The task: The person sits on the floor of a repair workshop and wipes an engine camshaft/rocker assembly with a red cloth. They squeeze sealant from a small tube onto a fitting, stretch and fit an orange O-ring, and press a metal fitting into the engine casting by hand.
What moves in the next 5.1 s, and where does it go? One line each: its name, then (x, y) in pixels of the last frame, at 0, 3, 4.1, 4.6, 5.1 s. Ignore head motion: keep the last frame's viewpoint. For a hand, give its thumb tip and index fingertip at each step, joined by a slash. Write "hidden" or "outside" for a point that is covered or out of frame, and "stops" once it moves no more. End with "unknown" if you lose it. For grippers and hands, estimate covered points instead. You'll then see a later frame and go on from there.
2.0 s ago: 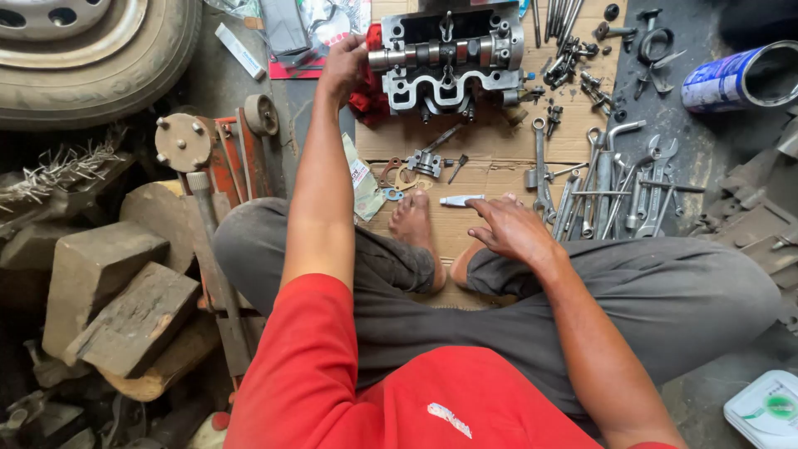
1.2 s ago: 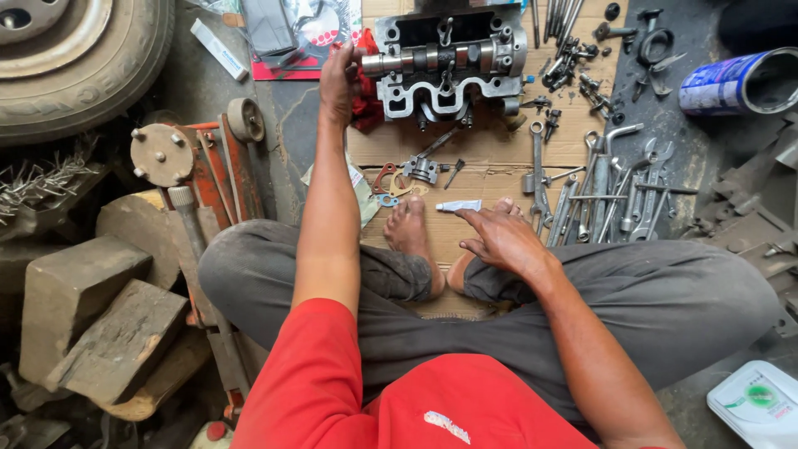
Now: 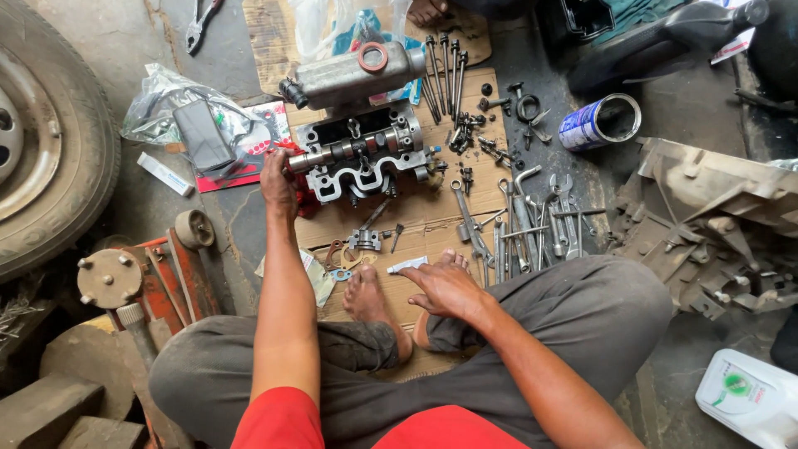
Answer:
red cloth: (301, 185) (317, 180) (315, 188) (313, 191) (315, 198)
left hand: (280, 152)/(288, 152) (314, 164)/(311, 152) (303, 168)/(299, 156) (302, 167)/(303, 159) (309, 174)/(312, 173)
right hand: (411, 302)/(400, 268) (631, 47)/(621, 46) (614, 58)/(624, 35) (592, 62)/(603, 31) (564, 57)/(571, 35)

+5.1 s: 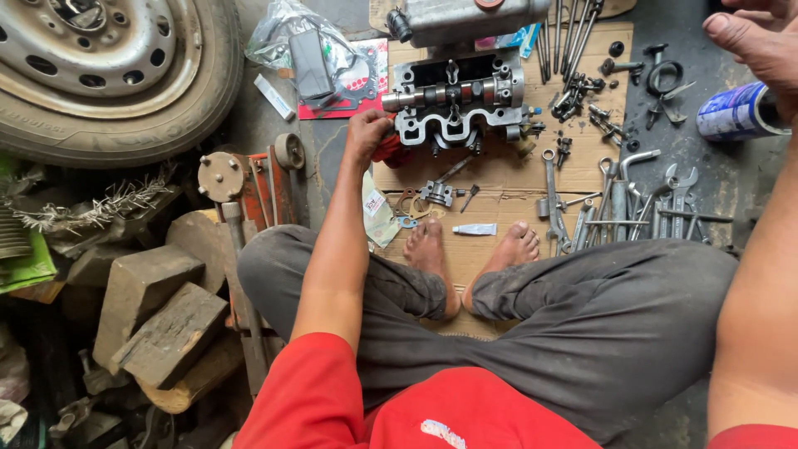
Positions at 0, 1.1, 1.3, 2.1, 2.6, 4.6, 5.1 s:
red cloth: (388, 146) (359, 135) (369, 130) (376, 136) (379, 135) (395, 139) (386, 141)
left hand: (388, 120)/(391, 121) (348, 94)/(354, 96) (357, 87)/(365, 89) (383, 88)/(381, 86) (363, 86)/(377, 91) (372, 80)/(392, 89) (379, 76)/(389, 98)
right hand: (711, 23)/outside (681, 18)/outside (676, 23)/outside (668, 47)/outside (665, 33)/outside outside/(664, 10) unknown

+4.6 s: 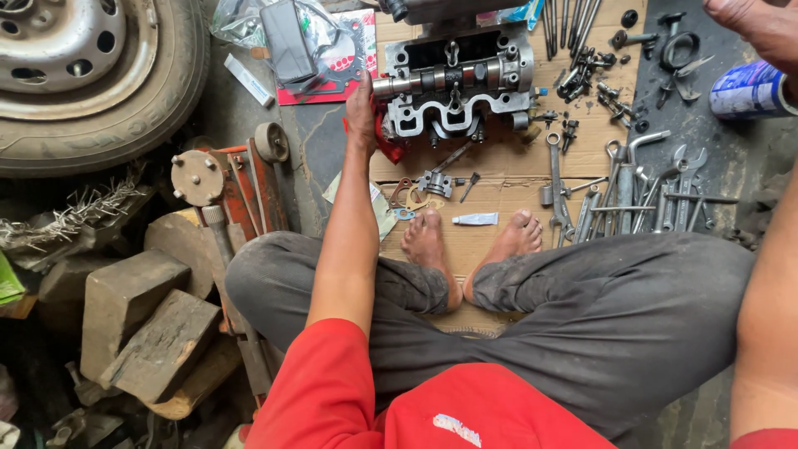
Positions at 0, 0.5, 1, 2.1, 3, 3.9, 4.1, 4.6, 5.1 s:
red cloth: (388, 137) (378, 140) (347, 138) (468, 259) (439, 272) (464, 132) (457, 155) (450, 151) (415, 184)
left hand: (359, 71)/(382, 79) (368, 66)/(380, 91) (334, 76)/(335, 99) (475, 308)/(479, 292) (426, 247)/(414, 243) (380, 184)/(366, 163) (382, 189)/(367, 165) (380, 198)/(365, 173) (391, 203)/(374, 174)

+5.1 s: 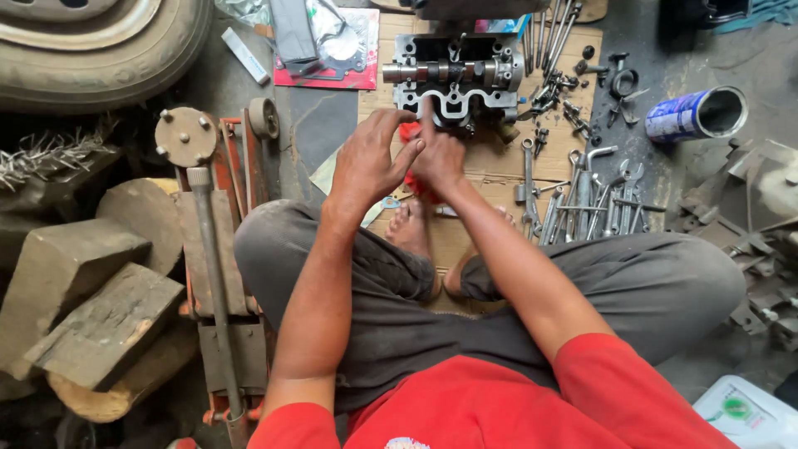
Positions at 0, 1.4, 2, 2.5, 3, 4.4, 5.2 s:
red cloth: (415, 165) (442, 144) (474, 113) (467, 116) (458, 126) (469, 87) (467, 105)
left hand: (422, 147)/(408, 120) (416, 143)/(406, 118) (408, 144)/(395, 119) (407, 143)/(394, 119) (416, 144)/(404, 119) (386, 148)/(371, 120) (403, 137)/(387, 118)
right hand: (412, 144)/(428, 101) (453, 96)/(454, 86) (454, 77)/(443, 56) (460, 66)/(445, 49) (448, 96)/(432, 82) (466, 71)/(454, 54) (485, 81)/(470, 72)

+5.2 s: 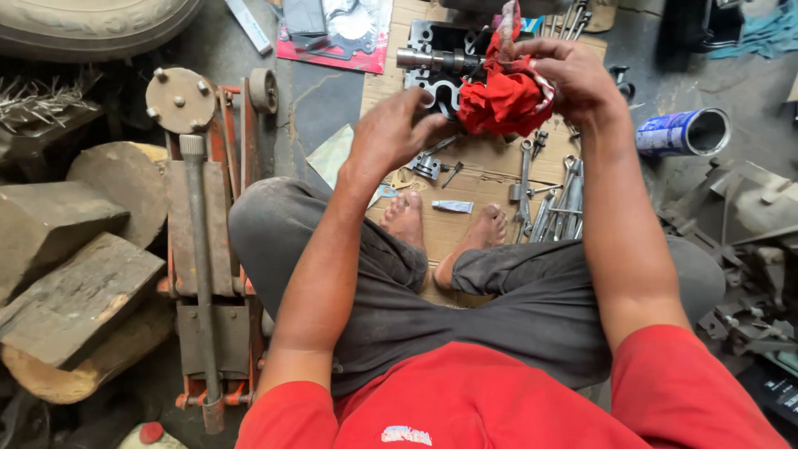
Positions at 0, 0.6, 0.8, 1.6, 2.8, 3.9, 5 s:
red cloth: (505, 97) (408, 83) (443, 66) (466, 2) (434, 41) (461, 40) (462, 124)
left hand: (442, 119)/(427, 99) (420, 39)/(418, 41) (472, 14)/outside (491, 32)/(516, 20) (421, 53)/(444, 23) (452, 64)/(466, 46) (503, 118)/(509, 93)
right hand: (527, 75)/(513, 64) (599, 196)/(586, 158) (593, 187)/(587, 147) (575, 194)/(564, 155) (572, 217)/(568, 178) (557, 222)/(546, 182) (548, 217)/(540, 179)

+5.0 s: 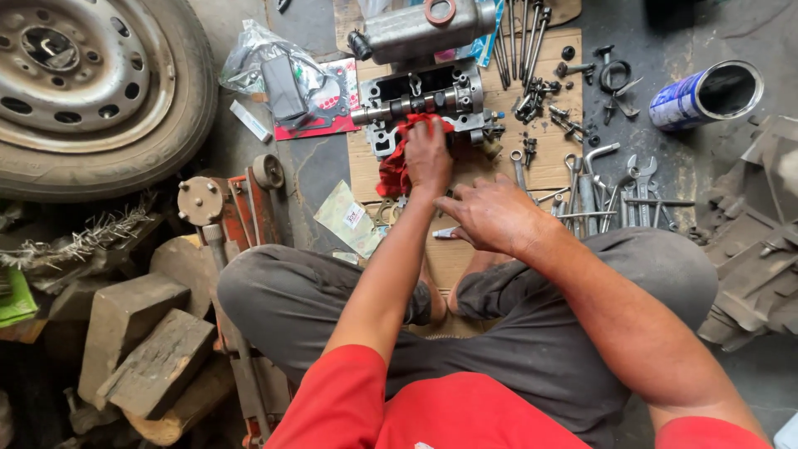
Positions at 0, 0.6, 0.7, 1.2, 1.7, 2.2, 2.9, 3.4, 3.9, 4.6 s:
red cloth: (399, 160) (507, 151) (519, 141) (485, 108) (540, 73) (441, 66) (510, 66) (444, 65) (488, 104) (658, 359)
left hand: (436, 142)/(432, 119) (462, 170)/(470, 149) (397, 162)/(408, 138) (264, 86)/(264, 74) (248, 96)/(246, 85) (274, 88)/(274, 76) (259, 88)/(256, 76) (273, 93)/(270, 81) (268, 113)/(263, 110) (342, 163)/(337, 150)
right hand: (457, 238)/(442, 204) (503, 127)/(499, 98) (495, 105)/(499, 83) (441, 134)/(429, 112) (501, 49)/(501, 40) (431, 98)/(406, 86) (512, 57)/(510, 50) (451, 101)/(427, 71) (473, 90)/(482, 70) (740, 281)/(738, 278)

